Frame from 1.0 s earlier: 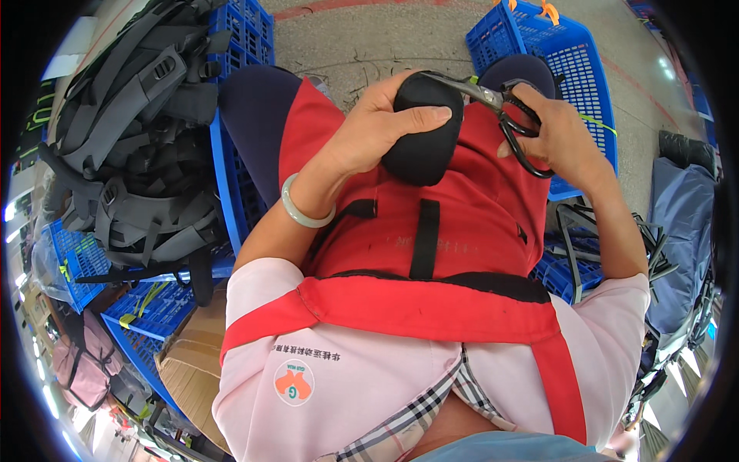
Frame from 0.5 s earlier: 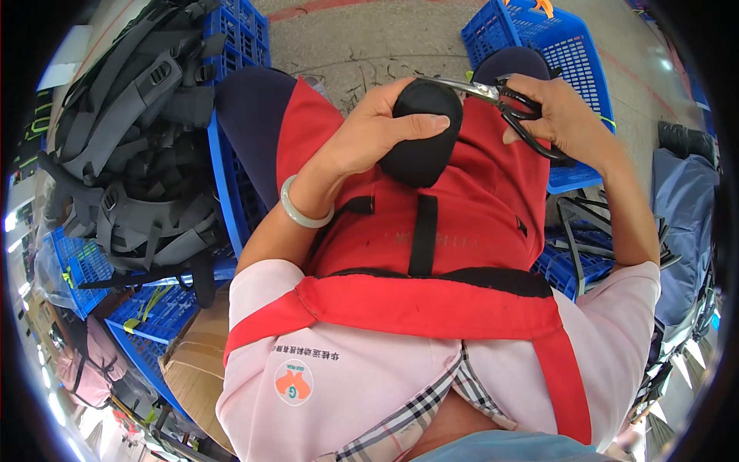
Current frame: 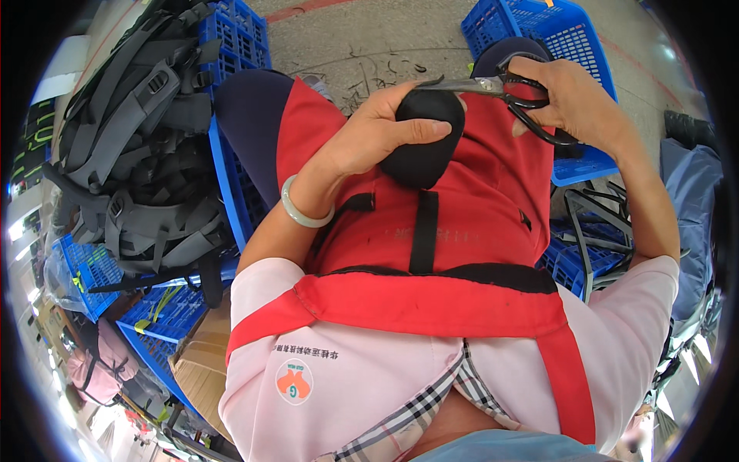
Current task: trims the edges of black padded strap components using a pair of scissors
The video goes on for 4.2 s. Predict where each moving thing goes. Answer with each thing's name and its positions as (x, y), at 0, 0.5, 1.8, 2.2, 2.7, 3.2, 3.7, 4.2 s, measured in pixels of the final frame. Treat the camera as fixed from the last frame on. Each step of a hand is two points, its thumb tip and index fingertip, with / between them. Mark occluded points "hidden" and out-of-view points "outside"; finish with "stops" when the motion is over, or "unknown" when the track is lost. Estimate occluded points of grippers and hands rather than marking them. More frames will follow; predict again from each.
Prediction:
black-handled metal scissors: (501, 89) (470, 95) (474, 113) (498, 123) (532, 138) (555, 146) (563, 143) (563, 130)
black curved padded strap piece: (423, 136) (387, 102) (404, 111) (424, 119) (451, 137) (477, 153) (490, 163) (493, 164)
left hand: (446, 127)/(455, 109) (388, 80)/(392, 66) (419, 99)/(419, 83) (445, 116)/(445, 101) (472, 147)/(476, 130) (496, 171)/(498, 157) (506, 183)/(507, 176) (490, 182)/(497, 160)
right hand: (514, 129)/(526, 85) (461, 149)/(472, 105) (470, 174)/(483, 130) (494, 179)/(506, 143) (531, 184)/(545, 145) (564, 197)/(574, 152) (588, 190)/(590, 136) (597, 158)/(594, 103)

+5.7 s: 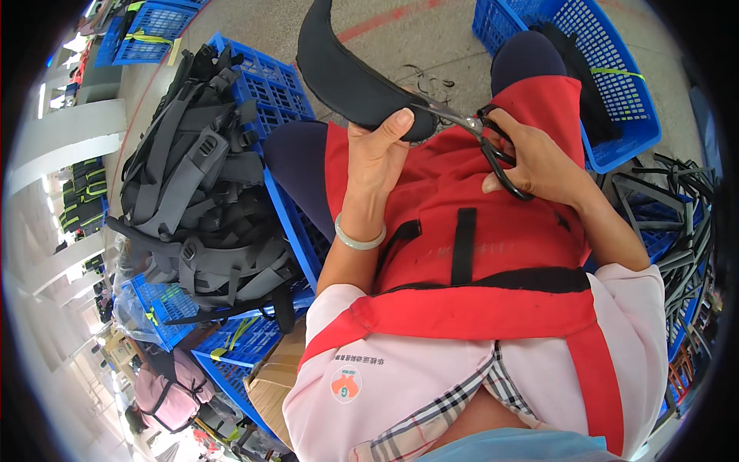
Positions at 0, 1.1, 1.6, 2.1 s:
black-handled metal scissors: (477, 127) (465, 128) stops
black curved padded strap piece: (352, 83) (359, 87) (354, 85) (368, 95)
left hand: (408, 115)/(395, 90) (405, 117)/(397, 102) (412, 120)/(404, 105) (392, 114)/(389, 101)
right hand: (481, 195)/(492, 135) (468, 181)/(485, 137) (457, 183)/(477, 148) (461, 171)/(477, 144)

